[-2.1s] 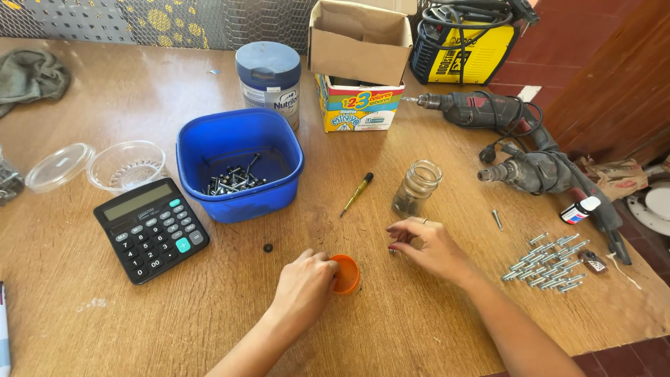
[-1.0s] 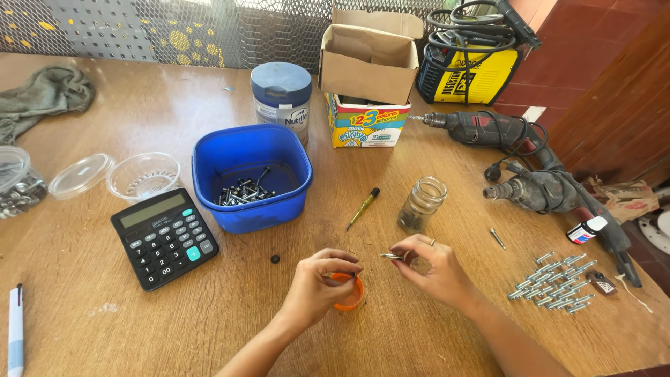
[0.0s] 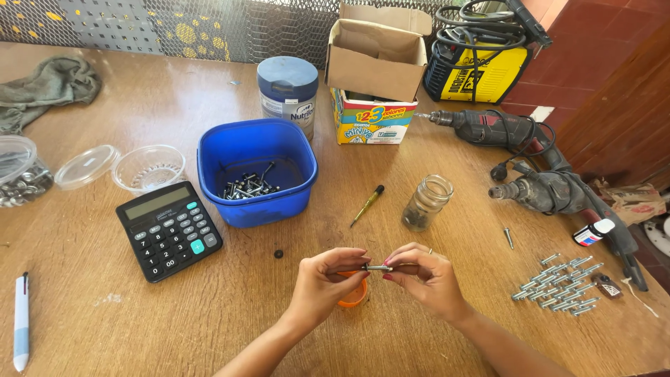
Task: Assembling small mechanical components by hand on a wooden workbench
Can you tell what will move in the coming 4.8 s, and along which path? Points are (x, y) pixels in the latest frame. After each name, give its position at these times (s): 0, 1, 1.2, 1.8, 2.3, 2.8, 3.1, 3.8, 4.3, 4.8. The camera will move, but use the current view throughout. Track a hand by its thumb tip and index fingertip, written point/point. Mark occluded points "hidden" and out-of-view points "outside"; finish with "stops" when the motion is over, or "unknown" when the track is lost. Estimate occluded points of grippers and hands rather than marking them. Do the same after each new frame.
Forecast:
left hand: (368, 276)/(366, 256) (369, 277)/(368, 259) (369, 277)/(368, 259) (369, 279)/(368, 260) (372, 282)/(370, 264) stops
right hand: (387, 278)/(387, 268) (384, 282)/(384, 258) (386, 281)/(384, 266) (386, 278)/(380, 259) (388, 277)/(385, 265) (392, 270)/(385, 286) (387, 278)/(385, 266) (382, 285)/(381, 262) (387, 279)/(382, 275) (383, 281)/(380, 263)

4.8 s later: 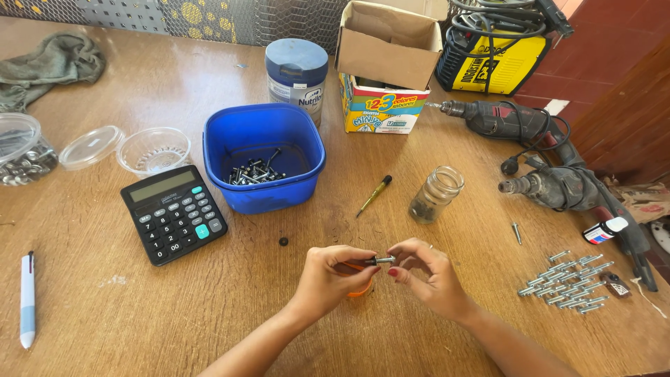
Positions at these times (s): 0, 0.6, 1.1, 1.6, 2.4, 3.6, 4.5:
silver hex-head screw: (384, 260) (385, 267) (384, 263) (385, 271) (383, 265) (385, 273) (384, 271)
left hand: (380, 272)/(377, 259) (382, 278)/(383, 266) (381, 275)/(379, 261) (383, 280)/(383, 270) (380, 276)/(378, 262) (384, 282)/(385, 272) (384, 281)/(384, 270)
right hand: (390, 273)/(388, 254) (397, 266)/(394, 279) (390, 271)/(390, 259) (398, 265)/(395, 287) (391, 271)/(388, 261) (395, 267)/(394, 290) (395, 268)/(396, 287)

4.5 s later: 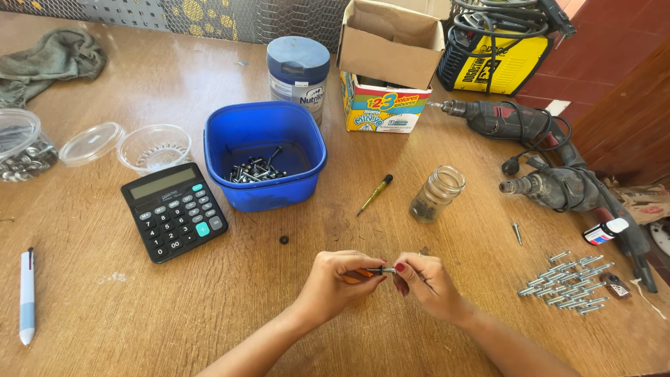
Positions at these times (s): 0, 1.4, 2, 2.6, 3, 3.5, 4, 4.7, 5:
left hand: (385, 280)/(386, 269) (382, 275)/(383, 264) (386, 281)/(387, 269) (385, 277)/(384, 266) (386, 277)/(386, 268) (387, 278)/(386, 269) (385, 277)/(384, 266) (386, 282)/(386, 258) (379, 266)/(382, 257)
right hand: (397, 267)/(397, 287) (389, 274)/(388, 263) (396, 268)/(397, 285) (393, 273)/(389, 269) (397, 266)/(387, 278) (393, 273)/(386, 277) (390, 276)/(385, 269) (401, 269)/(391, 276) (387, 280)/(369, 273)

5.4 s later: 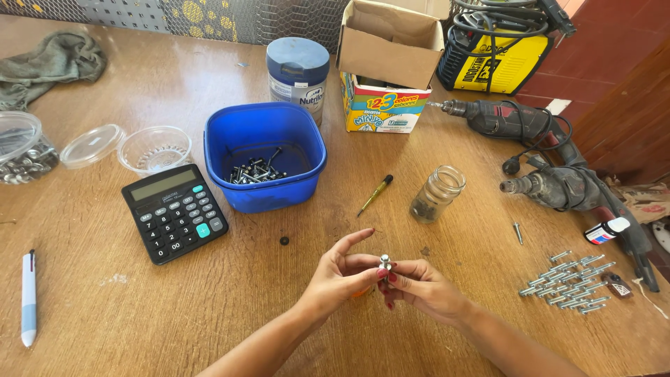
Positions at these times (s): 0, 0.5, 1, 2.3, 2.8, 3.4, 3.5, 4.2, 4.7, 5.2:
left hand: (381, 271)/(374, 231) (385, 275)/(380, 235) (383, 272)/(372, 227) (383, 274)/(382, 237) (383, 272)/(384, 238) (382, 273)/(385, 244) stops

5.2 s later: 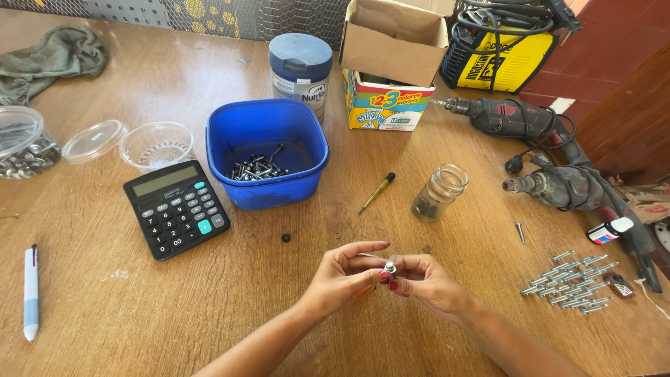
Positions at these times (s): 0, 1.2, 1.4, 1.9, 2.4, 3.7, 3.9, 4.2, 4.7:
silver hex-head screw: (389, 269) (387, 268) (384, 262) (301, 178) hidden (297, 159) stops
orange plastic lid: (359, 279) (359, 279) (359, 279) (359, 279) (359, 279) (364, 264) stops
small glass jar: (440, 193) (440, 193) (440, 193) (440, 193) (440, 193) (438, 193) (422, 204) (411, 221) (410, 229)
bunch of dark washers: (427, 207) (427, 207) (427, 207) (427, 207) (427, 207) (427, 205) (422, 207) (418, 215) (401, 237)
left hand: (385, 274)/(388, 245) (382, 272)/(386, 242) (380, 265)/(381, 235) (311, 198)/(293, 164) (306, 201)/(283, 162) (367, 289)/(359, 242) (377, 290)/(367, 245) (383, 288)/(369, 247) (383, 286)/(370, 245)
right hand: (390, 286)/(387, 277) (390, 286)/(381, 272) (391, 282)/(382, 271) (393, 270)/(382, 266) (415, 238)/(411, 232) (426, 211)/(446, 183) (424, 220)/(435, 190) (414, 233)/(412, 222) (419, 236)/(413, 226)

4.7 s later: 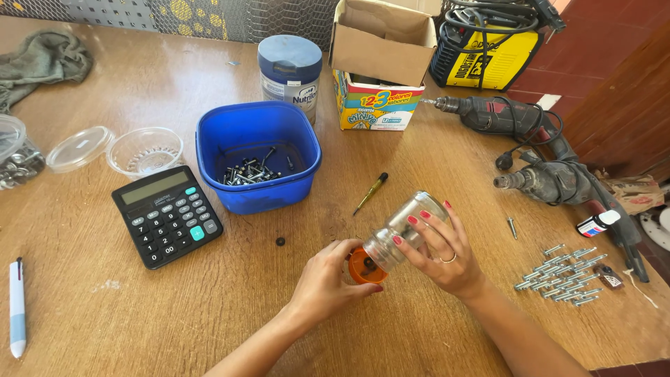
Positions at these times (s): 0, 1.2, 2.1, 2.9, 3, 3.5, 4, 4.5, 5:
small glass jar: (406, 230) (443, 193) stops
silver hex-head screw: (513, 227) (513, 227) hidden hidden (499, 197) (388, 238) (381, 244) (372, 243) (371, 246)
black rubber washer: hidden hidden hidden (359, 256) (361, 255) (362, 243) (367, 248) (357, 239) (363, 243)
bunch of dark washers: (398, 239) (362, 271) stops
left hand: (380, 288)/(366, 248) (366, 296)/(357, 251) (357, 276)/(351, 273) (362, 265)/(361, 256) (366, 262)/(361, 239) (360, 251)/(367, 240) (365, 256)/(368, 241) (358, 246)/(363, 236) (362, 252)/(366, 237)
right hand: (415, 237)/(409, 227) (432, 209)/(449, 185) (503, 228)/(503, 230) (505, 207)/(505, 194) (497, 202)/(497, 190) (403, 237)/(398, 225) (395, 247)/(394, 237) (384, 254)/(380, 241) (381, 249)/(374, 257)

